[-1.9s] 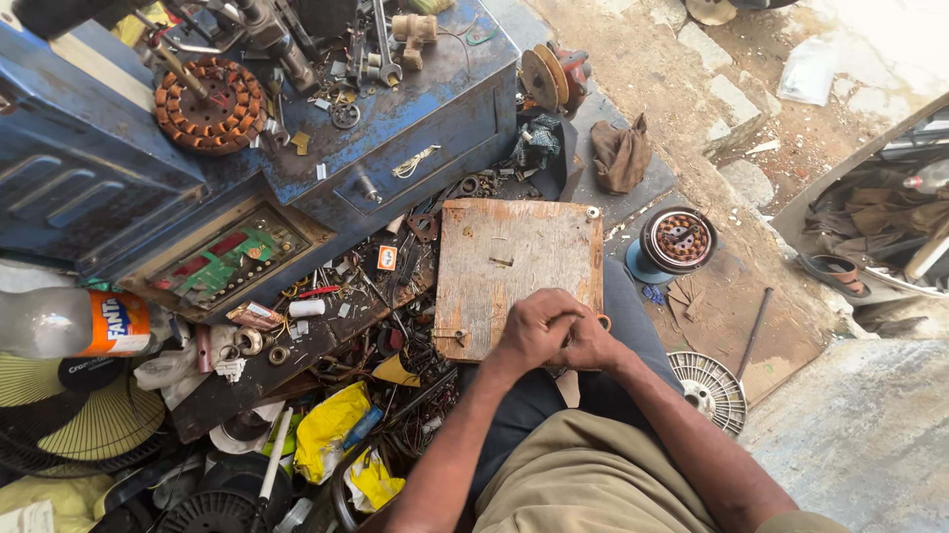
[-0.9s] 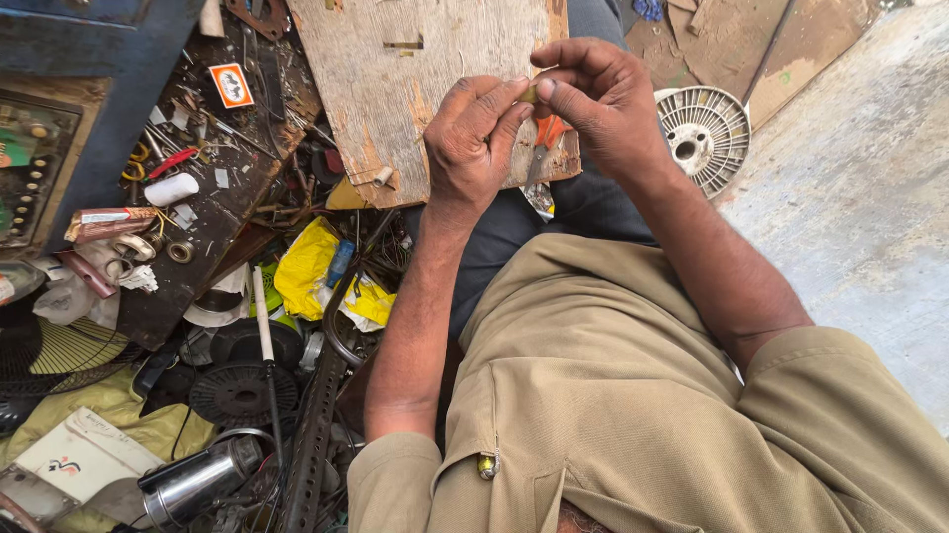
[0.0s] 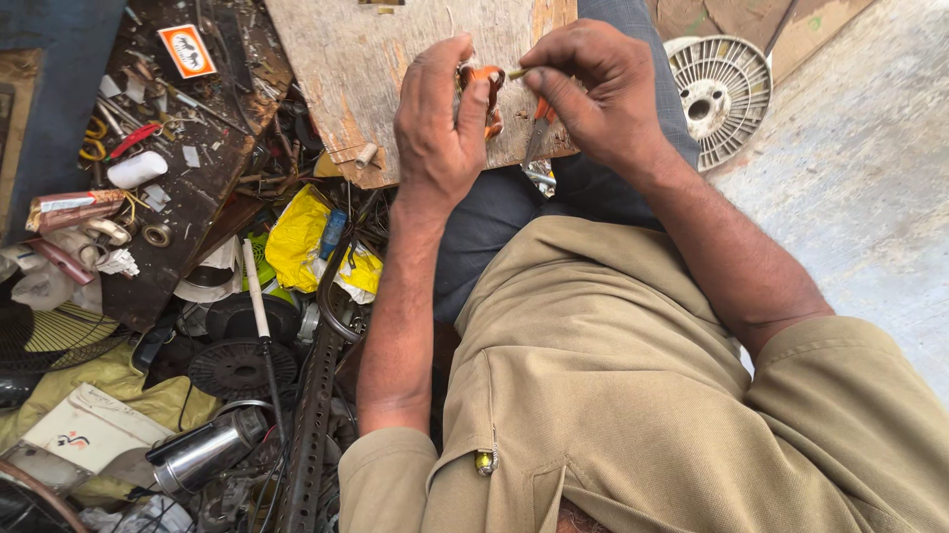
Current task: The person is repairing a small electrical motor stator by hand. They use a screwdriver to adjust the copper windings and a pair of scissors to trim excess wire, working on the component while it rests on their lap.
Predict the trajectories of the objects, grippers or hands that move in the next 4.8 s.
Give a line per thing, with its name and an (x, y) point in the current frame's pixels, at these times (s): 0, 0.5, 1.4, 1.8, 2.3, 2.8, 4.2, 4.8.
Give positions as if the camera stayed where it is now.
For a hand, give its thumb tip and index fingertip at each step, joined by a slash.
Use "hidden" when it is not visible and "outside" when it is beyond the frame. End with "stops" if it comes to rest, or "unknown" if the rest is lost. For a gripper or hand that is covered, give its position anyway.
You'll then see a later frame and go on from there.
small olive insulation strip: (517, 74) (509, 128) hidden hidden hidden hidden hidden hidden
left hand: (479, 80)/(463, 35) (463, 131)/(431, 66) (475, 114)/(461, 62) (480, 114)/(465, 58) (480, 111)/(467, 58) (473, 109)/(459, 52) (462, 92)/(460, 51) (449, 51)/(445, 66)
right hand: (533, 74)/(530, 64) (523, 137)/(524, 118) (511, 121)/(510, 108) (511, 127)/(510, 110) (507, 120)/(503, 107) (531, 135)/(511, 115) (509, 149)/(484, 129) (498, 84)/(488, 76)

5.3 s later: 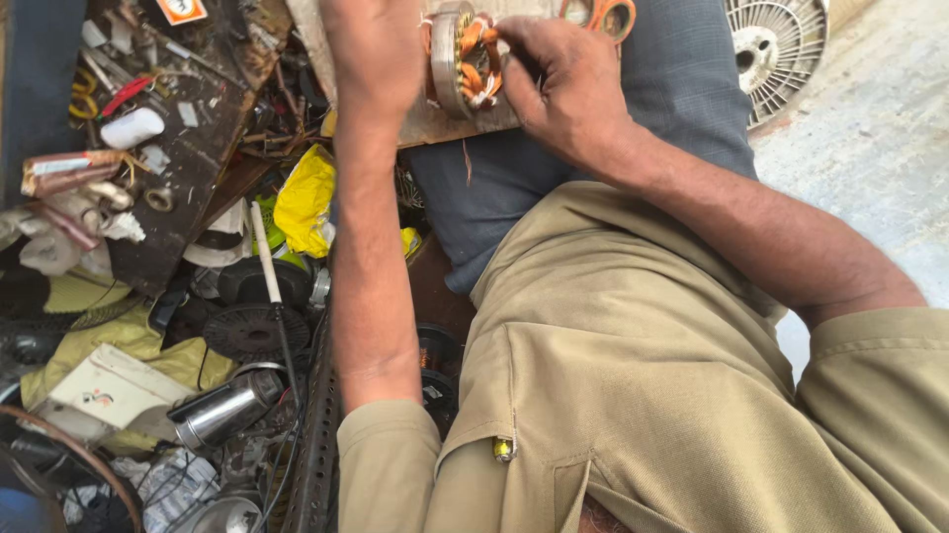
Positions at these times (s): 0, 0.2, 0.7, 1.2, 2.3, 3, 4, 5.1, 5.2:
copper-wound motor stator: (461, 64) (468, 61) (470, 72) (466, 59) (473, 86) (469, 101) (479, 104) (478, 99) (482, 96)
right hand: (515, 59)/(502, 34) (517, 40)/(508, 28) (500, 33)/(503, 46) (503, 36)/(508, 38) (508, 75)/(501, 58) (504, 74)/(497, 58) (511, 110)/(504, 88) (512, 96)/(500, 79) (512, 96)/(502, 77)

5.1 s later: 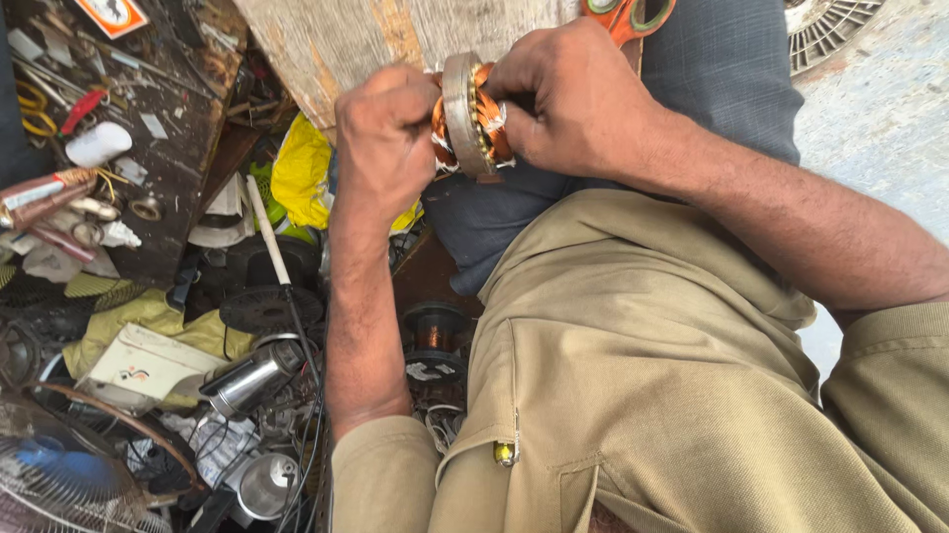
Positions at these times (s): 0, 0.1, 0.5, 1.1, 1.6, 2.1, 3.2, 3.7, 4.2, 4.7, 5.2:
copper-wound motor stator: (470, 117) (474, 113) (473, 114) (460, 121) (458, 125) (465, 127) (471, 92) (440, 119) (427, 132) (467, 81) (438, 97)
left hand: (449, 103)/(443, 108) (439, 102)/(439, 106) (442, 100)/(431, 111) (449, 119)/(444, 100) (459, 128)/(445, 107) (450, 129)/(439, 109) (389, 114)/(379, 94) (388, 185)/(385, 177) (379, 170)/(365, 159) (444, 97)/(437, 117) (388, 116)/(398, 113)
right hand: (509, 112)/(494, 91) (509, 112)/(496, 90) (516, 97)/(504, 79) (532, 135)/(493, 104) (527, 138)/(496, 102) (528, 117)/(494, 75) (508, 84)/(485, 59) (486, 75)/(463, 43) (461, 105)/(426, 68) (469, 110)/(435, 66) (458, 113)/(422, 65)

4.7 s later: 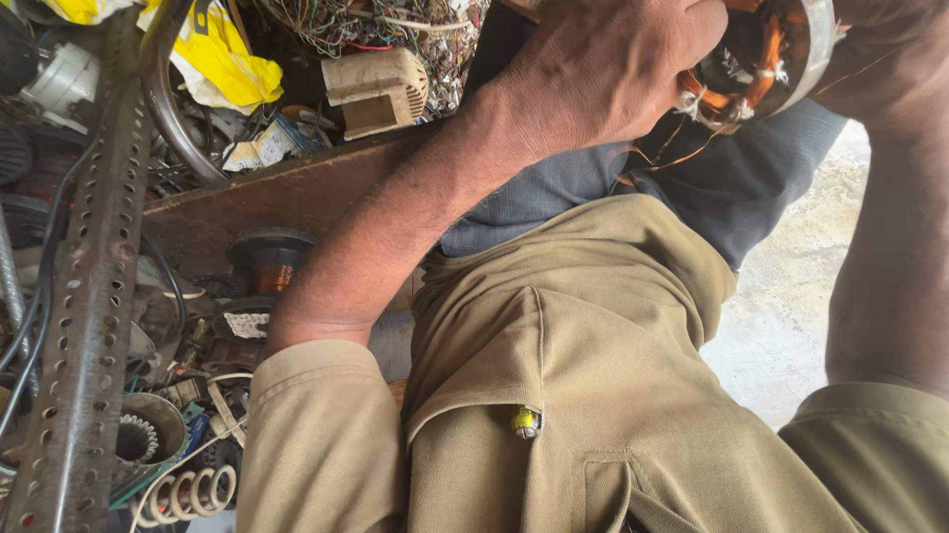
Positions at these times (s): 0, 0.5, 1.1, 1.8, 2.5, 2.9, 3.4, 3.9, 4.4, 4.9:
copper-wound motor stator: (759, 53) (752, 43) (748, 45) (767, 53) (784, 49) (755, 45) (749, 42) (770, 37) (779, 38) (772, 42)
left hand: (695, 47)/(665, 55) (683, 16)/(686, 22) (693, 23)/(694, 24) (699, 19)/(696, 18) (726, 51)/(698, 59) (704, 57)/(685, 49) (683, 43)/(687, 28) (701, 38)/(691, 23) (696, 44)/(710, 15) (708, 55)/(690, 51)
right hand: (729, 71)/(733, 23) (725, 66)/(733, 13) (718, 73)/(730, 12) (705, 87)/(723, 15) (771, 49)/(785, 9) (759, 42)/outside (713, 67)/outside (754, 51)/outside (759, 44)/outside (744, 39)/outside

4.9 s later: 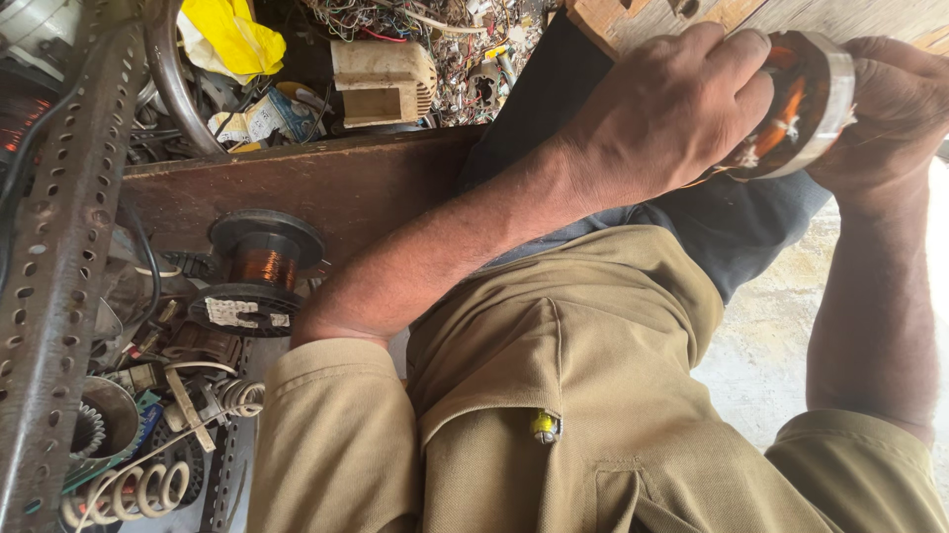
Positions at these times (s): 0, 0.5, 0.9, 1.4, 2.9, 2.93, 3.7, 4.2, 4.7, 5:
copper-wound motor stator: (792, 105) (779, 104) (783, 103) (793, 94) (785, 211) (779, 216) (674, 252) (673, 257) (670, 251) (664, 255)
left hand: (737, 107)/(721, 100) (733, 93)/(725, 81) (742, 94)/(707, 97) (735, 91)/(730, 80) (716, 211)/(756, 188) (711, 215)/(754, 193) (652, 238)/(675, 221) (641, 242)/(661, 225) (658, 232)/(658, 223) (635, 240)/(645, 228)
right hand: (760, 99)/(790, 62) (751, 108)/(772, 70) (744, 108)/(766, 67) (745, 102)/(773, 59) (768, 236)/(787, 143) (773, 238)/(780, 148) (641, 260)/(648, 200) (651, 265)/(652, 204) (654, 256)/(646, 200) (646, 259)/(647, 201)

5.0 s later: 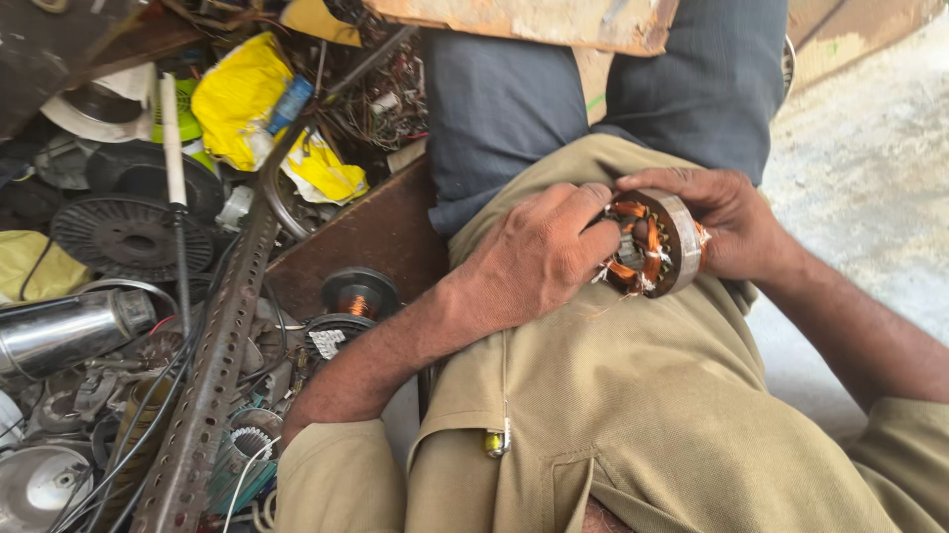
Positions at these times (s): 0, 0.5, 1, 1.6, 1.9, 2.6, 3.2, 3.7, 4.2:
copper-wound motor stator: (652, 244) (658, 246) (650, 246) (652, 222) (657, 228) (679, 233) (668, 229) (695, 205) (676, 218)
orange-handled scissors: hidden outside outside outside outside outside (481, 127) hidden hidden
left hand: (596, 248)/(596, 235) (604, 255)/(608, 243) (598, 261)/(592, 252) (441, 89)/(429, 41) (471, 102)/(465, 61) outside (519, 158)/(505, 127) (477, 117)/(470, 131) (474, 121)/(480, 84)
right hand: (652, 246)/(628, 187) (660, 247)/(639, 183) (649, 241)/(627, 187) (646, 219)/(629, 174) (650, 229)/(636, 178) (668, 240)/(663, 181) (660, 219)/(648, 173) (675, 233)/(678, 151) (666, 233)/(658, 160)

